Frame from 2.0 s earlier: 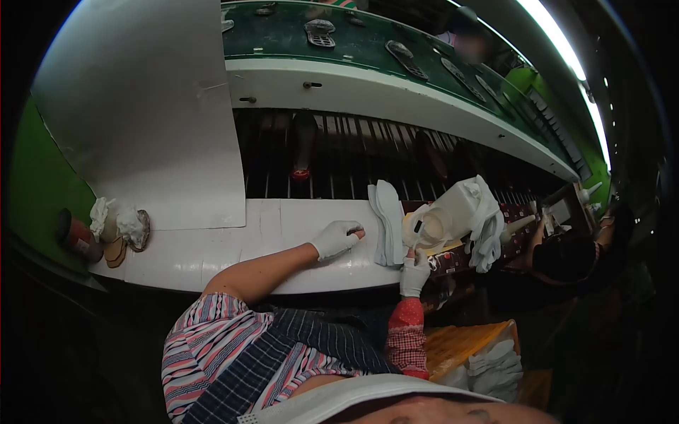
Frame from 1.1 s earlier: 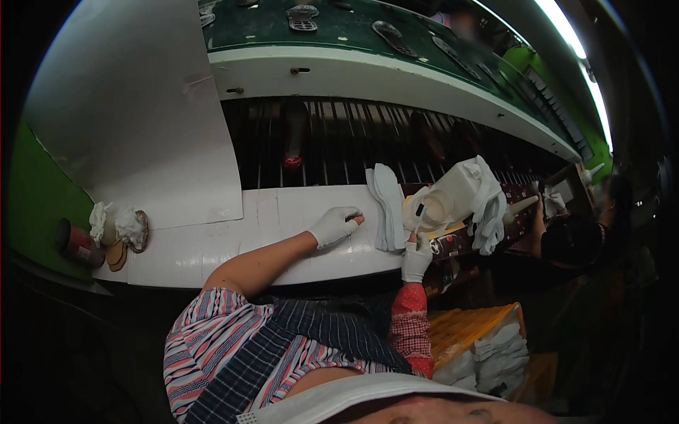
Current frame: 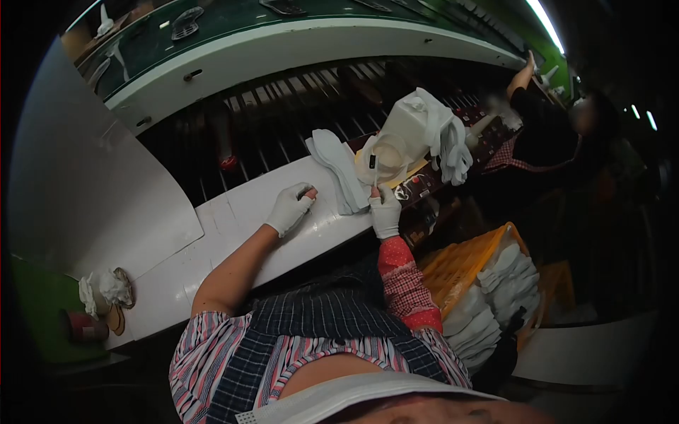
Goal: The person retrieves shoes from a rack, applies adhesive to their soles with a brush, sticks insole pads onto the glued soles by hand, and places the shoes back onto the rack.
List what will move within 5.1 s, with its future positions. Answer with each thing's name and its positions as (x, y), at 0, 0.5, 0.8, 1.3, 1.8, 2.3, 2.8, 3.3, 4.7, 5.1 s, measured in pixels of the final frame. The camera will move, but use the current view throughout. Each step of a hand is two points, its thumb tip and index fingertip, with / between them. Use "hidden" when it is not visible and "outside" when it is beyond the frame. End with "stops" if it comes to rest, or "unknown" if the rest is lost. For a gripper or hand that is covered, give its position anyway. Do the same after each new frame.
left hand: (316, 192)/(316, 196) (314, 195)/(314, 200) (313, 194)/(315, 199) (313, 195)/(313, 201) (314, 195)/(314, 201) (314, 194)/(314, 200) (314, 193)/(314, 199) (314, 193)/(315, 198) (439, 370)/(486, 360) (480, 328)/(503, 310)

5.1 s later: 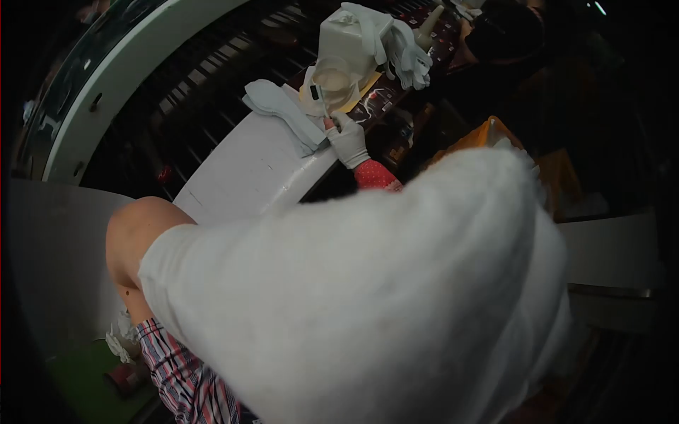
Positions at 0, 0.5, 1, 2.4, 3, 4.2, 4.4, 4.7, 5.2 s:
white toothbrush-style glue brush with black bristles: (320, 104) (324, 104) (323, 104) (322, 101) (324, 100) (317, 97) (330, 86) (331, 88) (345, 79)
left hand: (463, 288)/(494, 262) (503, 253)/(524, 232) (494, 249)/(505, 229) (465, 258)/(457, 242) (382, 239)/(362, 223) (333, 232)/(331, 226) (333, 234)/(332, 226) (341, 236)/(341, 225) (343, 234)/(344, 223)
right hand: (323, 121)/(329, 121) (325, 122)/(329, 117) (325, 121)/(330, 116) (324, 120)/(329, 116) (327, 119)/(330, 115) (332, 112)/(330, 114) (351, 101)/(351, 90) (357, 96)/(354, 84) (368, 88)/(369, 80)

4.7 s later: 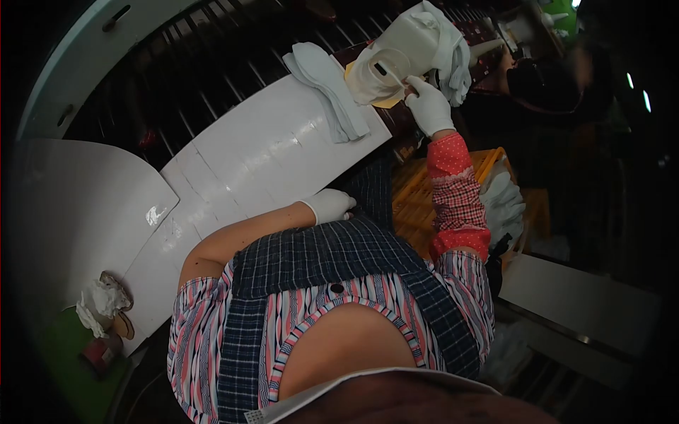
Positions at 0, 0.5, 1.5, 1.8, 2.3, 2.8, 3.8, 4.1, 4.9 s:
white toothbrush-style glue brush with black bristles: (393, 76) (406, 74) (398, 80) (402, 80) (421, 74) (421, 74) (421, 74) (396, 70) (390, 81)
red patent shoe on a last: (316, 8) (316, 8) (316, 8) (316, 8) (316, 8) outside (217, 66) (228, 109) (220, 153)
left hand: (347, 218)/(348, 208) (350, 217)/(352, 207) (355, 215)/(356, 205) (375, 195)/(376, 190) (282, 6)/(283, 14) (297, 22)/outside (166, 86)/(153, 53) (219, 128)/(171, 75) (253, 180)/(212, 135)
right hand: (410, 92)/(409, 81) (421, 89)/(422, 83) (412, 89)/(412, 84) (394, 94)/(398, 84) (362, 116)/(362, 97) (364, 119)/(361, 96) (369, 98)/(369, 85) (393, 82)/(394, 73) (404, 93)/(397, 86)

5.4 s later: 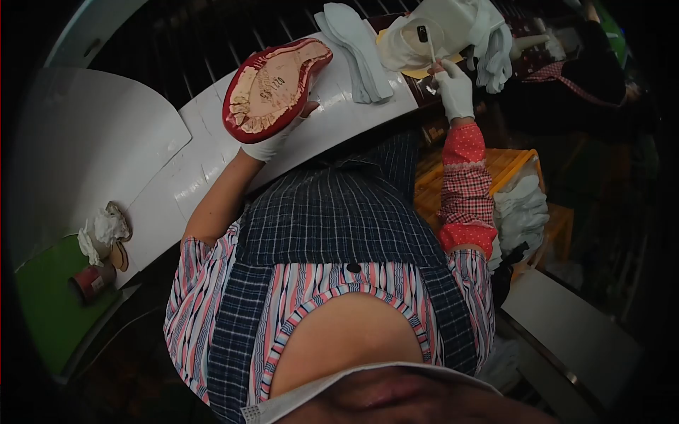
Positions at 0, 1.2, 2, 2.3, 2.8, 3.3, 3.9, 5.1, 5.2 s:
white toothbrush-style glue brush with black bristles: (430, 48) (360, 52) (347, 77) (341, 85) (326, 61) (327, 7) (349, 32) (361, 61) (361, 53)
red patent shoe on a last: (273, 89) (331, 110) (324, 92) (318, 85) (305, 68) (311, 62) (320, 67) (321, 91) (324, 93)
left hand: (312, 115)/(300, 78) (328, 96)/(313, 65) (330, 86)/(313, 49) (330, 85)/(305, 41) (323, 87)/(301, 40) (331, 121)/(324, 60) (298, 66)/(318, 60) (294, 41)/(315, 51) (304, 42)/(322, 50)
right hand: (435, 66)/(428, 64) (371, 69)/(369, 69) (366, 105)/(360, 93) (364, 115)/(359, 99) (353, 97)/(345, 76) (355, 51)/(347, 27) (376, 62)/(367, 48) (385, 89)/(375, 81) (383, 80)/(376, 69)

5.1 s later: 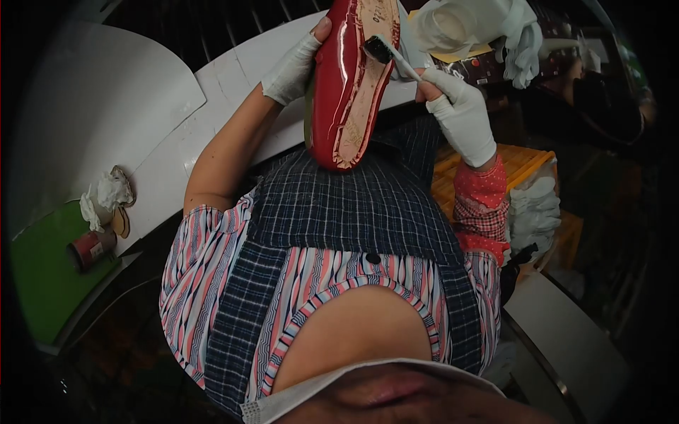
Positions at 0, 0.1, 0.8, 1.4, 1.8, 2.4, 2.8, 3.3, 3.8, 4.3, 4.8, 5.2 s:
white toothbrush-style glue brush with black bristles: (397, 57) (398, 48) (438, 18) (387, 59) (371, 78) (357, 97) (328, 113) (334, 132) outside outside (454, 26) (519, 72)
red patent shoe on a last: (353, 79) (356, 83) (365, 90) (346, 85) (336, 81) (330, 86) (324, 120) (321, 135) (308, 57) (324, 48) (315, 44) (330, 36)
pale grey insole pad: (392, 13) (392, 13) (392, 13) (392, 13) (392, 13) (392, 13) (392, 13) (392, 13) (392, 13) (418, 18) (428, 31) (416, 115)
left hand: (326, 25)/(351, 31) (337, 28)/(358, 31) (356, 42)/(368, 46) (319, 31)/(358, 36) (310, 35)/(346, 45) (312, 43)/(348, 58) (320, 71)/(360, 91) (336, 108)/(368, 140) (277, 9)/(337, 22) outside/(349, 8) (273, 5)/(332, 10) outside/(342, 2)
right hand: (421, 87)/(411, 74) (420, 77)/(414, 62) (442, 34)/(441, 21) (409, 81)/(403, 63) (394, 102)/(389, 84) (387, 118)/(376, 100) (368, 125)/(349, 104) (365, 131)/(349, 114) (408, 12)/(412, 10) outside (443, 46)/(438, 37) (458, 80)/(459, 71)

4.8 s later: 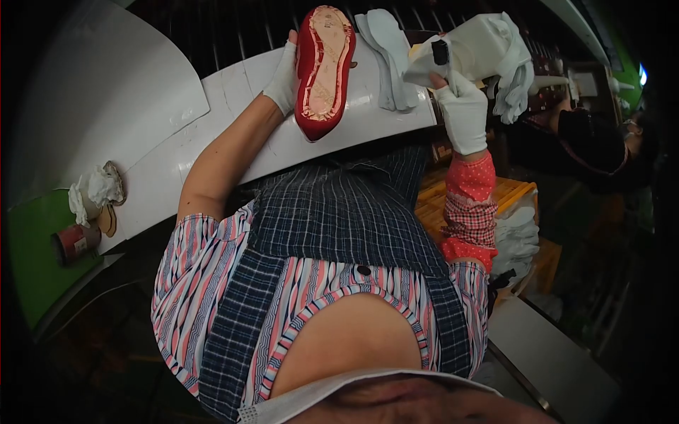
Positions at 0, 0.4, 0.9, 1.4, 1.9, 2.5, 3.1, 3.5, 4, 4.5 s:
white toothbrush-style glue brush with black bristles: (447, 64) (498, 99) (429, 40) (429, 40) (445, 34) (437, 73) (438, 71) (439, 71) (449, 77) (445, 76)
red patent shoe on a last: (324, 71) (338, 65) (355, 89) (365, 95) (349, 85) outside outside hidden hidden hidden
pale grey insole pad: (426, 64) (424, 117) (381, 92) (380, 93) (355, 78) hidden hidden hidden hidden hidden
left hand: (293, 30)/(342, 42) (318, 23)/(351, 35) (337, 36)/(368, 49) (345, 44)/(373, 60) (332, 36)/(364, 53) outside outside outside outside outside
right hand: (436, 81)/(432, 73) (447, 106)/(449, 100) (405, 53)/(404, 55) (401, 52)/(405, 53) (435, 53)/(431, 48) (433, 88)/(434, 80) (434, 89)/(433, 81) (432, 90)/(429, 85) (431, 102)/(436, 89) (427, 101)/(434, 89)

